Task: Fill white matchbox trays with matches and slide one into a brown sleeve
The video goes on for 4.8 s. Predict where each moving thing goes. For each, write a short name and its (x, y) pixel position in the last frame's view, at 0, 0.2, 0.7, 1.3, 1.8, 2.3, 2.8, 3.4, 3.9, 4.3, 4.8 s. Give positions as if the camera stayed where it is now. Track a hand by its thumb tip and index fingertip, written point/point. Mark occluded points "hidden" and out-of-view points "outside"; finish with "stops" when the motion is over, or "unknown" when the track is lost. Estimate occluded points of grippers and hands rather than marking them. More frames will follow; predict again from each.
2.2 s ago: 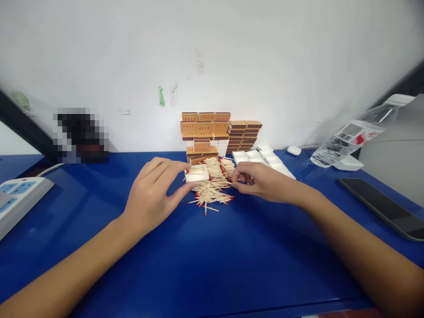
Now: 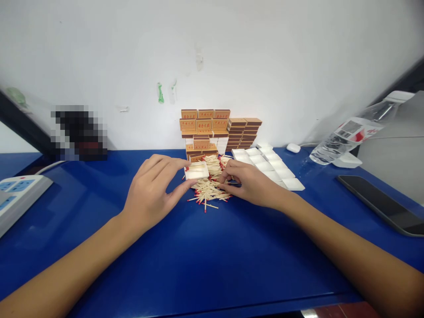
right hand: (220, 185)/(223, 187) (223, 182)/(227, 184) (231, 177)/(231, 177) (226, 188)/(231, 191) (238, 178)/(224, 170) (233, 168)/(234, 169) (229, 174)/(235, 175) (220, 186)/(223, 188) (227, 175)/(233, 177) (232, 169)/(228, 167) (235, 178)/(239, 177)

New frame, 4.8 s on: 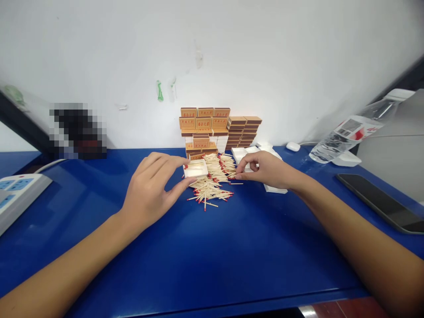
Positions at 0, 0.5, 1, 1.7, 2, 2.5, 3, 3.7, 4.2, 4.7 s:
right hand: (235, 176)/(239, 175) (225, 182)/(226, 183) (227, 178)/(229, 180) (223, 182)/(225, 185) (224, 199)/(227, 191) (235, 196)/(240, 197) (236, 182)/(244, 186) (231, 167)/(239, 176) (231, 163)/(237, 176) (237, 171)/(241, 176)

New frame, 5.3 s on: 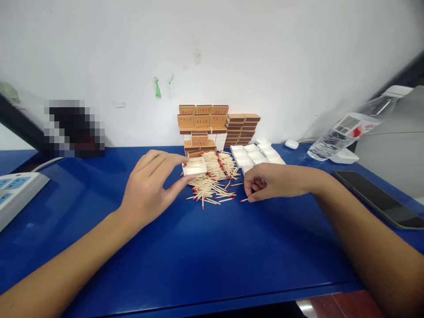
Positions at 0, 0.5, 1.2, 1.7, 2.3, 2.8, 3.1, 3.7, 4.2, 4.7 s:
red-tipped wooden match: (246, 199) (235, 180) hidden hidden hidden hidden hidden hidden hidden hidden
right hand: (251, 201)/(252, 200) (232, 184)/(233, 185) (228, 204)/(233, 202) (236, 200)/(244, 201) (243, 198)/(247, 199) (246, 182)/(238, 181) (242, 189)/(243, 191) (249, 181)/(249, 184) (238, 174)/(240, 177) (233, 169)/(227, 172)

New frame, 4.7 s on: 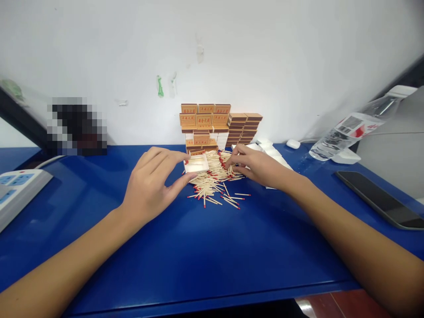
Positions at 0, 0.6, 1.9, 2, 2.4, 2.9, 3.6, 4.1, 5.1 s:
red-tipped wooden match: (242, 194) (242, 194) (242, 194) (242, 194) (241, 193) (236, 179) hidden hidden hidden
right hand: (234, 167)/(228, 171) (232, 166)/(235, 168) (235, 166)/(237, 166) (235, 168)/(239, 169) (245, 193)/(246, 194) (237, 183)/(238, 183) (242, 184)/(246, 184) (230, 179)/(231, 178) (226, 177)/(229, 180)

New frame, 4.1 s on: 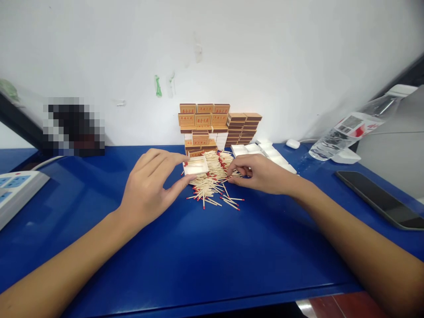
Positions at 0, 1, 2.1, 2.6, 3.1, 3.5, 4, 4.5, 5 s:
right hand: (230, 180)/(230, 179) (226, 178)/(228, 181) (235, 169)/(237, 168) (239, 184)/(241, 182) (229, 177)/(239, 182) (235, 179)/(239, 183) (236, 187)/(240, 187) (241, 186)/(239, 185) (240, 181)/(245, 180)

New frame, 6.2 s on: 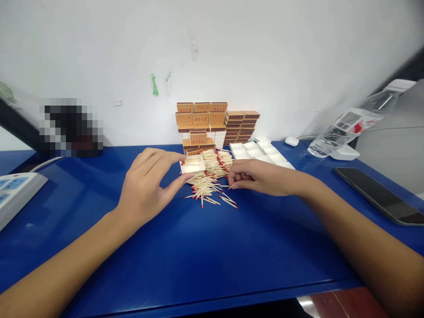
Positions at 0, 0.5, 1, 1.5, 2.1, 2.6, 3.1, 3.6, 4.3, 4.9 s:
red-tipped wooden match: hidden hidden hidden hidden (227, 203) (227, 203) (227, 203) (227, 203) (227, 203) (236, 203)
right hand: (232, 186)/(233, 188) (230, 179)/(233, 180) (230, 177)/(235, 179) (231, 176)/(232, 176) (228, 186)/(231, 187) (230, 195)/(228, 199) (233, 195)/(233, 195) (229, 196)/(233, 198) (239, 177)/(238, 179) (238, 204)/(239, 205)

